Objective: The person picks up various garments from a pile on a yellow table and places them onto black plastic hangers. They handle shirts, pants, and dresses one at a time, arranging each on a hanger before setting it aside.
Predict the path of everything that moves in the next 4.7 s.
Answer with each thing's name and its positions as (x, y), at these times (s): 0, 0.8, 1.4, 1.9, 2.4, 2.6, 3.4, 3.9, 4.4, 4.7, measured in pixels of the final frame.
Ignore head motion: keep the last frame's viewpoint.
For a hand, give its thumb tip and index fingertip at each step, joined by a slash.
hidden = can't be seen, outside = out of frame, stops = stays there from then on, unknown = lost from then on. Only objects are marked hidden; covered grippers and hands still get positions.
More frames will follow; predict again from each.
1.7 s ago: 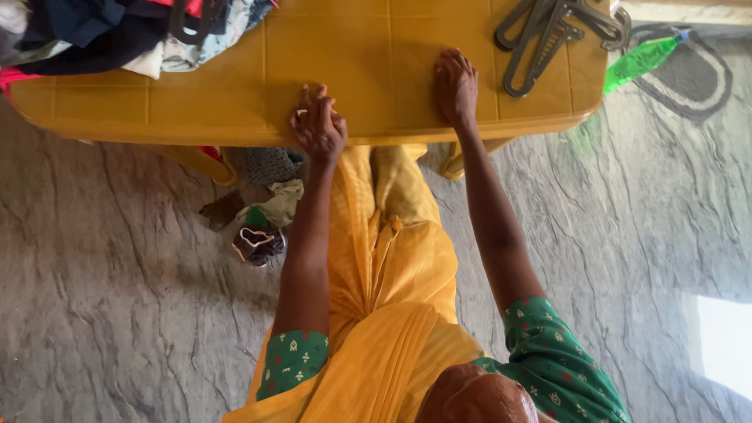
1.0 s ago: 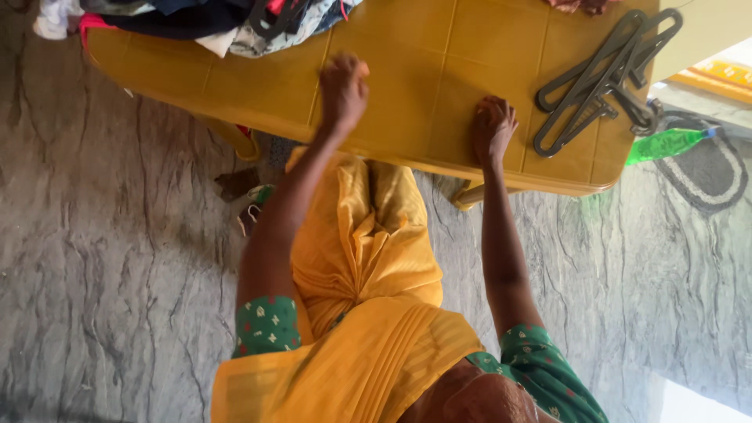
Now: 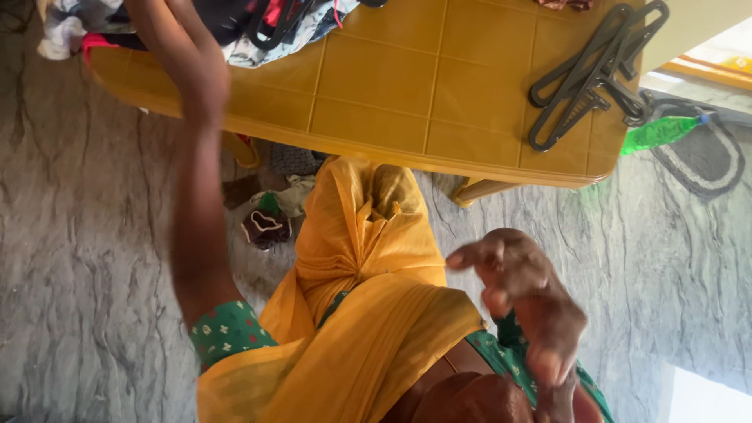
black garment with ties: (223, 16) (345, 143) (335, 159) (367, 118) (367, 108) (366, 122) (385, 121) (403, 130) (413, 136) (411, 135)
solid black plastic hanger: hidden (406, 186) (420, 205) (444, 156) (411, 149) (404, 150) (412, 163) (418, 179) (421, 187) (419, 191)
left hand: outside (353, 132)/(334, 103) (307, 124)/(314, 127) (392, 169)/(369, 138) (362, 202)/(363, 197) (344, 190)/(341, 192) (347, 167)/(340, 164) (363, 170)/(344, 154) (335, 158)/(324, 138) (325, 157)/(329, 147)
right hand: (563, 398)/(544, 349) (421, 203)/(417, 206) (453, 183)/(435, 180) (477, 135)/(468, 126) (429, 121)/(435, 101) (417, 148)/(410, 140) (373, 180)/(375, 172) (371, 170)/(371, 165) (375, 168)/(370, 162) (379, 168)/(374, 162)

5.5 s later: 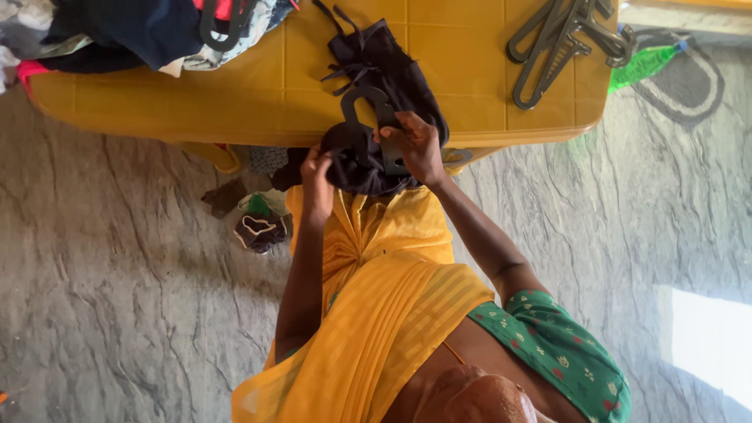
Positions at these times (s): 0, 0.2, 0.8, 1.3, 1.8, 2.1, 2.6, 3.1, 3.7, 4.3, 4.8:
black garment with ties: (382, 123) (389, 114) (389, 135) (369, 139) (364, 147) (352, 158) (394, 156) (475, 165) (275, 171) (248, 160) (221, 212)
solid black plastic hanger: (385, 135) (385, 129) (520, 36) (517, 44) (508, 52) stops
yellow plaid dress with navy top: (135, 26) (135, 26) (135, 26) (135, 26) (135, 26) (135, 26) (135, 26) (135, 26) (135, 26) (135, 26) outside
slotted black plastic hanger: hidden hidden hidden hidden hidden hidden hidden hidden hidden outside (267, 21)
left hand: (331, 155)/(333, 147) (363, 163)/(356, 151) (347, 167)/(348, 164) (324, 163)/(328, 144) (282, 149)/(278, 130) (257, 153)/(249, 128) (354, 175)/(359, 161) (450, 237)/(445, 196) (227, 199)/(205, 186) (266, 197)/(217, 173) (269, 194)/(231, 171)
right hand: (386, 128)/(385, 119) (392, 130)/(390, 117) (489, 49)/(495, 43) (485, 79)/(475, 68) (352, 214)/(353, 202) (413, 155)/(413, 158) (349, 187)/(361, 126) (503, 214)/(537, 172) (418, 106)/(404, 107) outside outside/(312, 8)

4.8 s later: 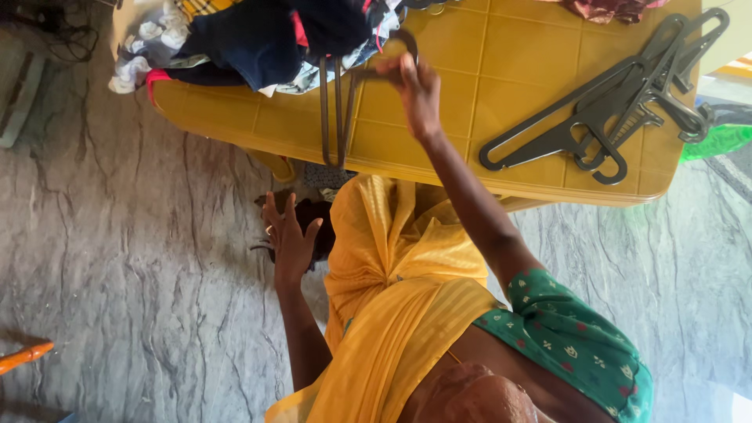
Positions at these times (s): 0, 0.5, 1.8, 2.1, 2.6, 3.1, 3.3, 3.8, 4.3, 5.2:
yellow plaid dress with navy top: (247, 29) (265, 80) (267, 86) (270, 84) (265, 88) (240, 59) (244, 55) (249, 59) (269, 35) (256, 54)
slotted black plastic hanger: (350, 73) (405, 167) (412, 212) (412, 209) (416, 207) (371, 184) (385, 191) (387, 180) (493, 132) (546, 85)
left hand: (320, 220)/(291, 194) (337, 177)/(305, 146) (368, 147)/(357, 134) (401, 171)/(400, 166) (401, 163)/(403, 161) (291, 72)/(293, 76) (303, 94)/(301, 93) (329, 105)/(326, 114) (333, 102)/(316, 96) (353, 123)/(325, 104)
right hand: (407, 58)/(392, 65) (472, 190)/(451, 190) (485, 173)/(456, 187) (468, 179)/(444, 189) (440, 168)/(431, 181) (383, 222)/(383, 218) (410, 216)/(406, 216) (408, 235)/(418, 230) (563, 151)/(537, 153) (550, 141)/(576, 125)

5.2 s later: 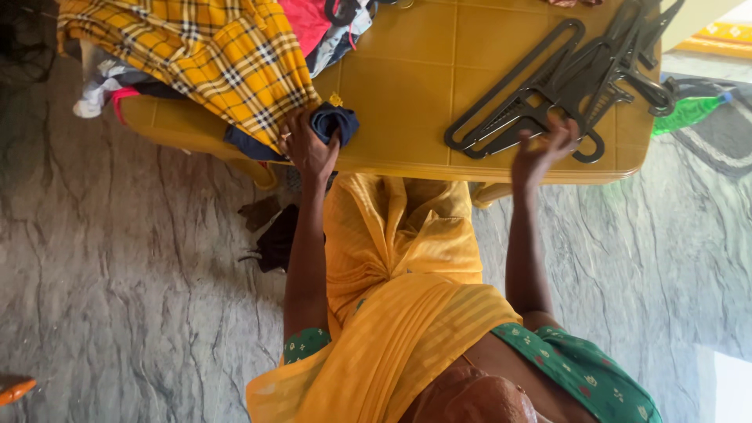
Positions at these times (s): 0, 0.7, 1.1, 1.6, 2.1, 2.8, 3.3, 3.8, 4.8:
yellow plaid dress with navy top: (229, 65) (111, 202) (253, 342) (303, 257) stops
grey and white floral garment: (100, 85) (100, 85) (100, 85) (100, 85) (100, 85) outside outside (279, 105) (347, 148)
slotted black plastic hanger: hidden hidden hidden hidden outside outside (355, 34) (389, 122) (375, 121)
left hand: (334, 128)/(304, 111) (128, 289)/(127, 284) (264, 301)/(268, 303) (239, 212)/(242, 216) (286, 37)/(282, 33) outside (310, 76)/(307, 73) (433, 218)/(431, 206) (353, 80)/(347, 78)
right hand: (529, 132)/(553, 114) (399, 152)/(398, 137) (400, 155)/(399, 138) (417, 125)/(412, 123) (412, 109)/(408, 112) (416, 110)/(417, 109) (421, 102)/(419, 105) (423, 114)/(424, 101) (432, 94)/(433, 89)

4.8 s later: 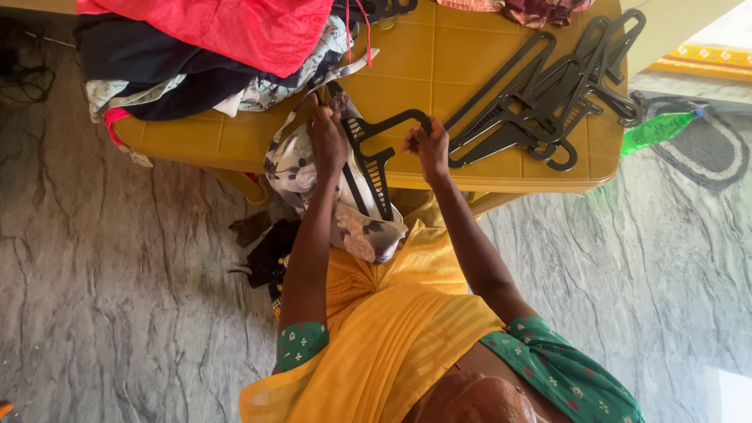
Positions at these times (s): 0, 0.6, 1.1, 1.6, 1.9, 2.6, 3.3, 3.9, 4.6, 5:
grey and white floral garment: (329, 188) (313, 209) (321, 218) (329, 225) (329, 225) (324, 223) (327, 221) (332, 207) (331, 222) (299, 230)
slotted black plastic hanger: (362, 147) (363, 190) (361, 198) (373, 195) (373, 195) (367, 199) (364, 203) (473, 131) (513, 107) (493, 98)
left hand: (337, 113)/(331, 111) (333, 109)/(330, 97) (335, 122)/(326, 104) (354, 138)/(341, 111) (353, 141)/(341, 109) (328, 122)/(328, 119) (304, 115)/(314, 116) (301, 117)/(303, 115) (348, 217)/(347, 201) (308, 239)/(293, 224)
right hand: (416, 125)/(417, 119) (423, 177)/(419, 181) (422, 183)/(417, 186) (433, 167)/(426, 169) (437, 166)/(429, 165) (426, 182)/(423, 183) (431, 190)/(422, 184) (541, 174)/(529, 171) (542, 141)/(561, 136) (528, 160)/(559, 153)

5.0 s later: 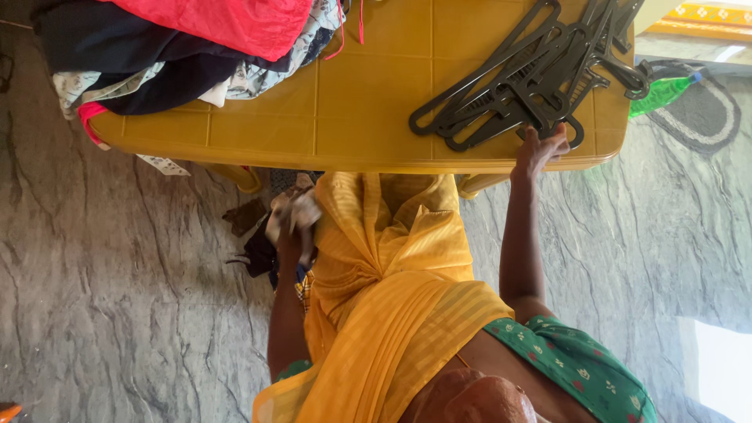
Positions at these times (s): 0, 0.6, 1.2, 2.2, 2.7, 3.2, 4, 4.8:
grey and white floral garment: (294, 217) (265, 302) stops
bright red drawstring pants: (229, 20) (229, 20) outside (245, 79) (248, 81) (255, 83) (243, 89) (241, 85)
black plastic hanger with clips: hidden hidden hidden (363, 101) (370, 111) (372, 112) (382, 163) (374, 183)
left hand: (305, 226)/(290, 212) (228, 265)/(198, 266) (243, 58)/(242, 40) (398, 210)/(395, 201) (351, 117)/(340, 93) (350, 122)/(339, 100) (306, 103)/(306, 104) (370, 92)/(363, 80)
right hand: (526, 134)/(558, 125) (458, 102)/(458, 104) (425, 117)/(420, 120) (421, 117)/(417, 117) (427, 116)/(423, 114) (407, 88)/(417, 73) (439, 154)/(438, 143) (420, 175)/(415, 157)

